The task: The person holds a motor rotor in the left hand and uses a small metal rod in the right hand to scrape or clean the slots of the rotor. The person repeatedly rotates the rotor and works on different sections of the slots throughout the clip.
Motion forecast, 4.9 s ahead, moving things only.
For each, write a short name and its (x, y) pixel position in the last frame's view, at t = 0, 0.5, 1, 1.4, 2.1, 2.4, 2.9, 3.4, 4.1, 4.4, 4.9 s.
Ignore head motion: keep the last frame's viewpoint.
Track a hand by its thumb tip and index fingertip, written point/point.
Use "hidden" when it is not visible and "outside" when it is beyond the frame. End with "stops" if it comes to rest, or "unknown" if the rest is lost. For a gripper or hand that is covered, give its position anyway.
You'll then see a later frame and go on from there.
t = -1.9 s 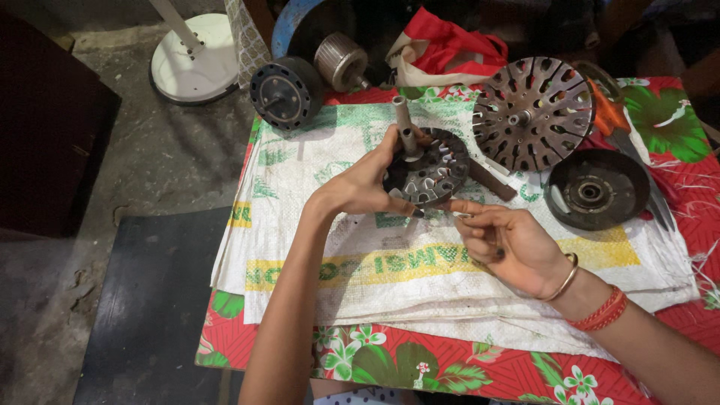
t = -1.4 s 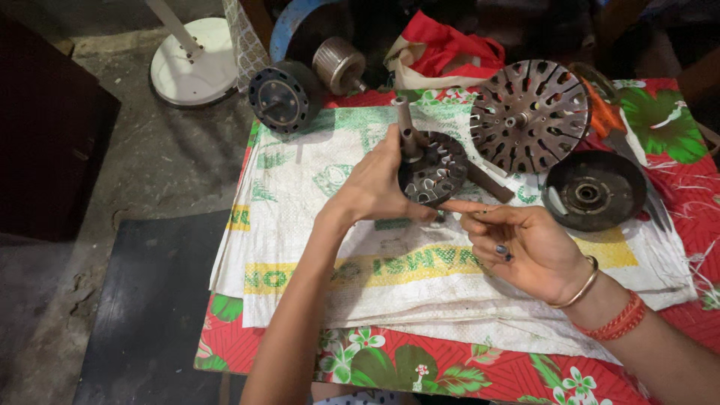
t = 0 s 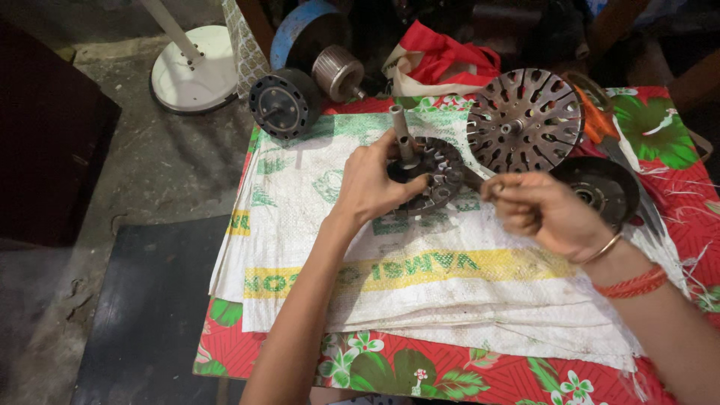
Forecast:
left hand: (423, 180)/(415, 142) (422, 178)/(412, 147) (421, 179)/(410, 144) (422, 176)/(409, 140) (415, 179)/(415, 150) (425, 184)/(416, 150) (424, 186)/(415, 147) (414, 229)/(405, 136) (424, 193)/(398, 142) (414, 178)/(396, 138) (413, 181)/(394, 138)
right hand: (502, 185)/(489, 202) (514, 179)/(490, 183) (507, 177)/(501, 163) (477, 209)/(471, 199) (459, 230)/(444, 219) (449, 241)/(434, 229) (445, 245)/(423, 227) (461, 232)/(434, 222) (478, 210)/(443, 194) (485, 195)/(470, 181) (477, 204)/(462, 188)

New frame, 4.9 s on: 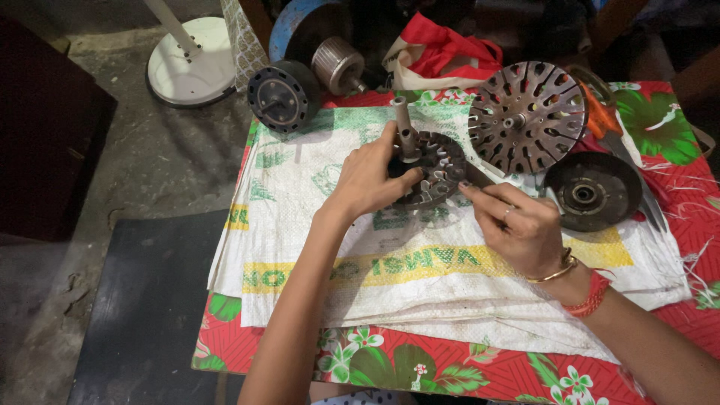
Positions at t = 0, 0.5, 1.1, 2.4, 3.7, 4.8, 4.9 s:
left hand: (415, 177)/(396, 133) (421, 178)/(399, 123) (426, 176)/(420, 147) (441, 207)/(411, 126) (423, 185)/(406, 136) (429, 223)/(396, 114) (431, 220)/(395, 112)
right hand: (480, 202)/(465, 185) (477, 210)/(466, 195) (456, 231)/(447, 220) (468, 233)/(437, 206) (452, 245)/(442, 239) (456, 240)/(441, 234) (457, 240)/(439, 234)

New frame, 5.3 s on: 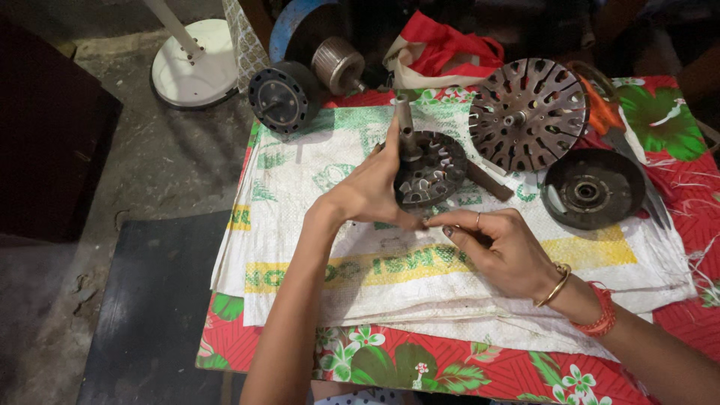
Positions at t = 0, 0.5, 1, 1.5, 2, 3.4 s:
left hand: (421, 228)/(393, 102) (445, 205)/(403, 96) (433, 197)/(405, 95) (434, 201)/(409, 95) (435, 197)/(413, 91) (433, 195)/(414, 96)
right hand: (453, 234)/(433, 224) (463, 226)/(447, 213) (467, 213)/(454, 200) (460, 225)/(450, 207) (454, 225)/(446, 209) (461, 215)/(454, 198)

